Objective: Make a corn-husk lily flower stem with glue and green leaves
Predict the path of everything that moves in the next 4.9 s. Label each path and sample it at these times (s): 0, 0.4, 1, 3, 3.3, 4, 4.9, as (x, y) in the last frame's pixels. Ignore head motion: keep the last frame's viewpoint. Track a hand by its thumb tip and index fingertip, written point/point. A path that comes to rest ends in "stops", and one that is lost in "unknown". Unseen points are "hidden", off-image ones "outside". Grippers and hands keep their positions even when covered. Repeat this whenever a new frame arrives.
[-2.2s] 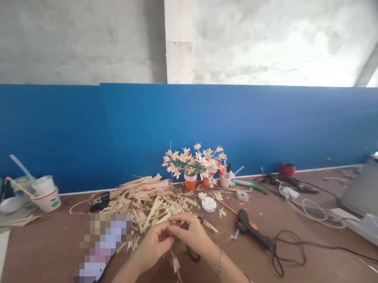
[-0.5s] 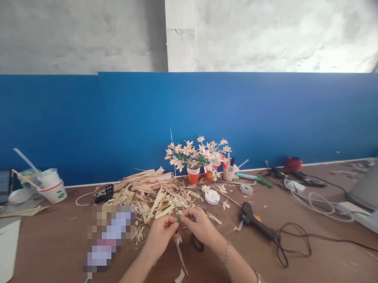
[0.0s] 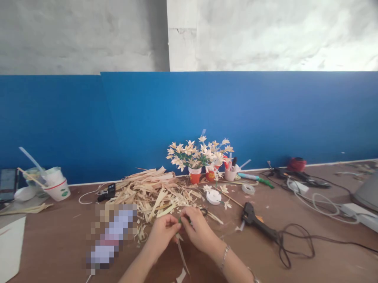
wire stem with corn-husk lilies: (180, 225) (179, 225) (179, 223) (166, 211) stops
green floral tape strip: (181, 221) hidden hidden (168, 208) stops
left hand: (183, 223)/(180, 227) (182, 223)/(178, 227) (183, 222)/(183, 225) (168, 210)/(167, 213) stops
right hand: (184, 218)/(182, 223) (182, 219)/(181, 223) (183, 221)/(180, 223) (221, 214)/(218, 212) (222, 214)/(219, 214) (210, 213)/(208, 212) unknown

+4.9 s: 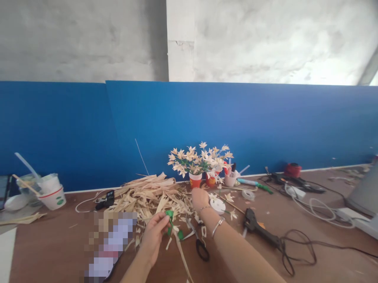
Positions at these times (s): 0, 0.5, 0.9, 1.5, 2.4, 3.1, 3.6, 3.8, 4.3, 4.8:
wire stem with corn-husk lilies: (167, 218) (168, 218) (168, 218) (172, 221) (170, 221) (170, 222) (176, 228) (180, 232) stops
green floral tape strip: (169, 215) (170, 215) (170, 217) (173, 218) (171, 216) (172, 219) (178, 226) (183, 235) (183, 230) (178, 249)
small corn-husk lily blossom: hidden hidden hidden (178, 218) (175, 223) (177, 227) hidden hidden hidden hidden
left hand: (171, 217)/(169, 219) (171, 218)/(168, 220) (171, 218)/(168, 222) (174, 221)/(174, 218) (170, 219)/(173, 213) (172, 222)/(176, 215) (178, 226)/(177, 226) (183, 230)/(180, 235) (184, 230)/(182, 232) (183, 231)/(181, 231)

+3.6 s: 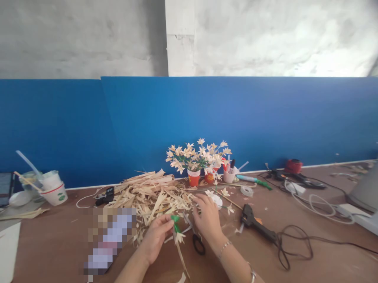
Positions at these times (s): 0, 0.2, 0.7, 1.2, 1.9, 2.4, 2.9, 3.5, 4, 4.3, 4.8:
green floral tape strip: (175, 221) (180, 229) (180, 225) (175, 243) (179, 230) (181, 235) (184, 237) (184, 237) (185, 239) stops
left hand: (175, 221)/(174, 221) (180, 224)/(177, 230) (181, 224)/(179, 226) (180, 225)/(178, 226) (175, 219)/(171, 221) (178, 223)/(174, 223) (176, 221)/(174, 224) (179, 221)/(174, 225) (176, 220)/(172, 226) (177, 221)/(172, 229) (176, 223)/(177, 225)
right hand: (196, 208)/(191, 202) (180, 216)/(176, 215) (180, 219)/(179, 222) (176, 220)/(174, 220) (174, 212)/(174, 215) (175, 218)/(176, 219) (175, 219)/(172, 218) (178, 221)/(178, 224) stops

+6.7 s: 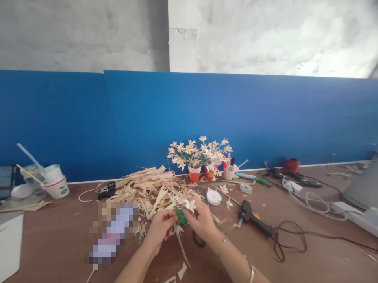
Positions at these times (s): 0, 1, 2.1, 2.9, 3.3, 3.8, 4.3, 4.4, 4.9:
wire stem with corn-husk lilies: (176, 218) (177, 216) (180, 222) (174, 211) (172, 195) (174, 194) (177, 194) (177, 195) (174, 194)
green floral tape strip: (181, 218) (180, 219) (183, 221) (178, 217) (177, 211) (184, 212) (190, 214) (189, 214) (183, 196)
small corn-husk lily blossom: (190, 206) (182, 233) (187, 237) (177, 226) hidden hidden hidden hidden hidden
left hand: (179, 216)/(177, 220) (179, 217)/(177, 220) (183, 221)/(180, 224) (176, 211)/(175, 217) (169, 197)/(172, 199) (171, 197)/(175, 200) (175, 199)/(177, 203) (176, 198)/(177, 203) (173, 196)/(175, 199)
right hand: (186, 209)/(185, 212) (186, 223)/(177, 217) (183, 227)/(183, 214) (178, 209)/(179, 212) (174, 194)/(175, 198) (175, 194)/(175, 193) (176, 189)/(177, 192) (175, 188)/(177, 192) (176, 194)/(175, 196)

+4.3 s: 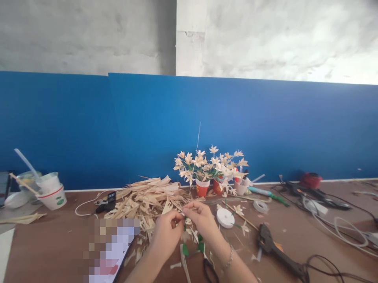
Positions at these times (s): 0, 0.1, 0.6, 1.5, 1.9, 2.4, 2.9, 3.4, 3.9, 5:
green floral tape strip: (200, 243) (200, 243) (191, 217) (202, 240) (195, 215) (206, 239) (204, 239) (192, 240) (198, 244) (200, 246)
right hand: (183, 209)/(184, 213) (183, 208)/(184, 212) (183, 214)/(181, 217) (182, 216)/(184, 217) (184, 215)/(186, 218) (187, 212)/(189, 215) (186, 214)/(187, 217) (185, 215)/(184, 220) (186, 218)/(185, 222) (185, 221)/(184, 225)

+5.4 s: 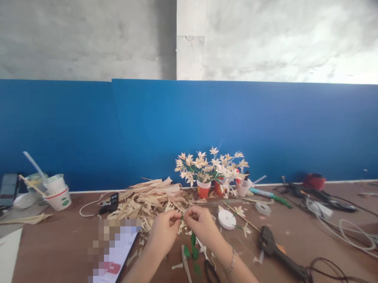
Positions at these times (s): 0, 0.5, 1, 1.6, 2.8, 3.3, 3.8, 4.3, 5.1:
wire stem with corn-husk lilies: (182, 217) (181, 216) (181, 216) (184, 221) (181, 218) (185, 217) (188, 225) (190, 228) (188, 219)
green floral tape strip: (194, 244) (188, 238) (186, 235) (185, 232) (184, 246) (190, 245) (191, 244) (201, 247) (193, 237)
left hand: (179, 221)/(183, 220) (178, 218)/(183, 216) (176, 218)/(183, 218) (176, 226)/(185, 227) (191, 228)/(186, 230) (191, 224)/(189, 211) (194, 232)/(193, 226) (194, 227)/(190, 227) (188, 220)/(188, 221)
right hand: (186, 218)/(185, 223) (183, 216)/(185, 221) (183, 217)/(185, 221) (193, 223)/(190, 227) (189, 223)/(185, 227) (192, 219)/(186, 223) (194, 224)/(188, 227) (194, 225)/(189, 197) (197, 220)/(194, 222)

